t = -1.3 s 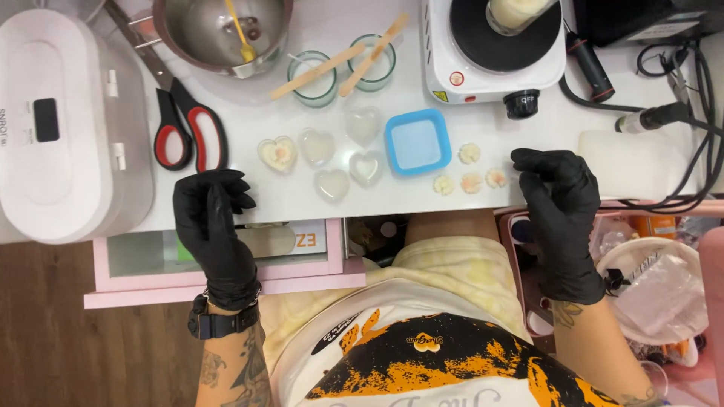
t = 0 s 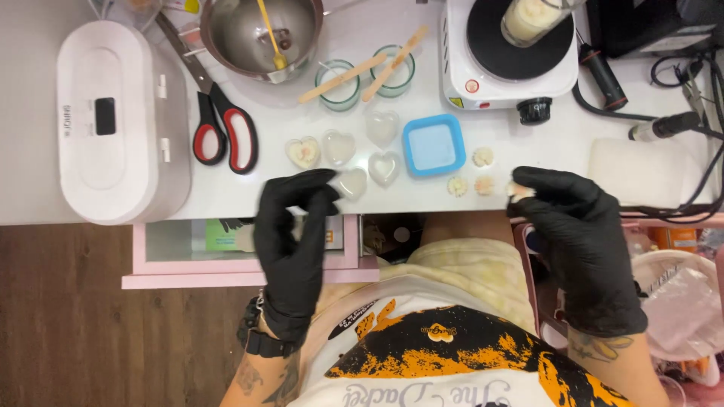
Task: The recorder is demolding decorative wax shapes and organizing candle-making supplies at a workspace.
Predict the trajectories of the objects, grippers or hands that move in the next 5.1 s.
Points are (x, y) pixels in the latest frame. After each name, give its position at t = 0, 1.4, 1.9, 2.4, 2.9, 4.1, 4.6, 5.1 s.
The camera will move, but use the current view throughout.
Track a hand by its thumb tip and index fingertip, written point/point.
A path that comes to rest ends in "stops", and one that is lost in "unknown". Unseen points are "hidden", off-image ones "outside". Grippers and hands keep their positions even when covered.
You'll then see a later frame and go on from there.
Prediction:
small white and peach wax flower: (518, 191) (484, 219) (485, 229) (487, 228) (484, 225) (435, 197) (394, 197) (361, 128)
left hand: (325, 200)/(324, 175) (466, 226)/(472, 214) (460, 230)/(480, 218) (466, 231)/(501, 219) (472, 225)/(470, 215) (392, 218)/(394, 202) (384, 202)/(386, 194) (343, 136)/(356, 111)
right hand: (523, 207)/(522, 178) (475, 238)/(495, 199) (473, 245)/(505, 209) (470, 242)/(511, 210) (476, 246)/(497, 202) (437, 211)/(446, 180) (458, 141)/(464, 100) (447, 37)/(426, 14)

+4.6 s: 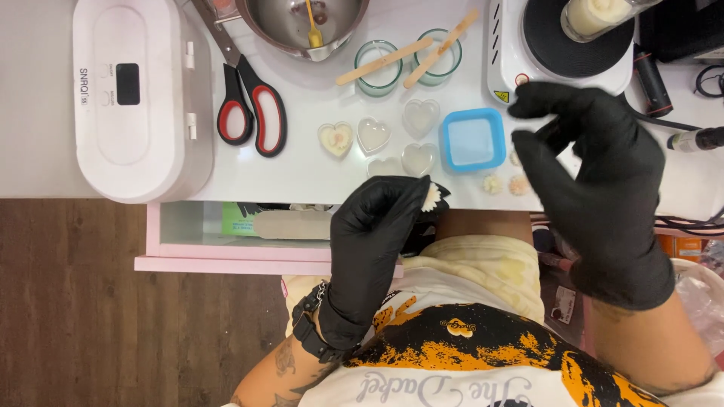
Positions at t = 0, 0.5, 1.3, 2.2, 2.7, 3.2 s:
small white and peach wax flower: (430, 197) (401, 121) (401, 97) (398, 86) (396, 83) (396, 76)
left hand: (421, 201)/(423, 193) (385, 129)/(398, 102) (379, 101)/(405, 98) (376, 103)/(399, 76) (375, 102)/(396, 75) (375, 81)/(402, 74)
right hand: (510, 146)/(525, 104) (496, 31)/(478, 3) (485, 44)/(476, 20) (489, 49)/(484, 33) (464, 30)/(461, 5) (473, 43)/(463, 22)

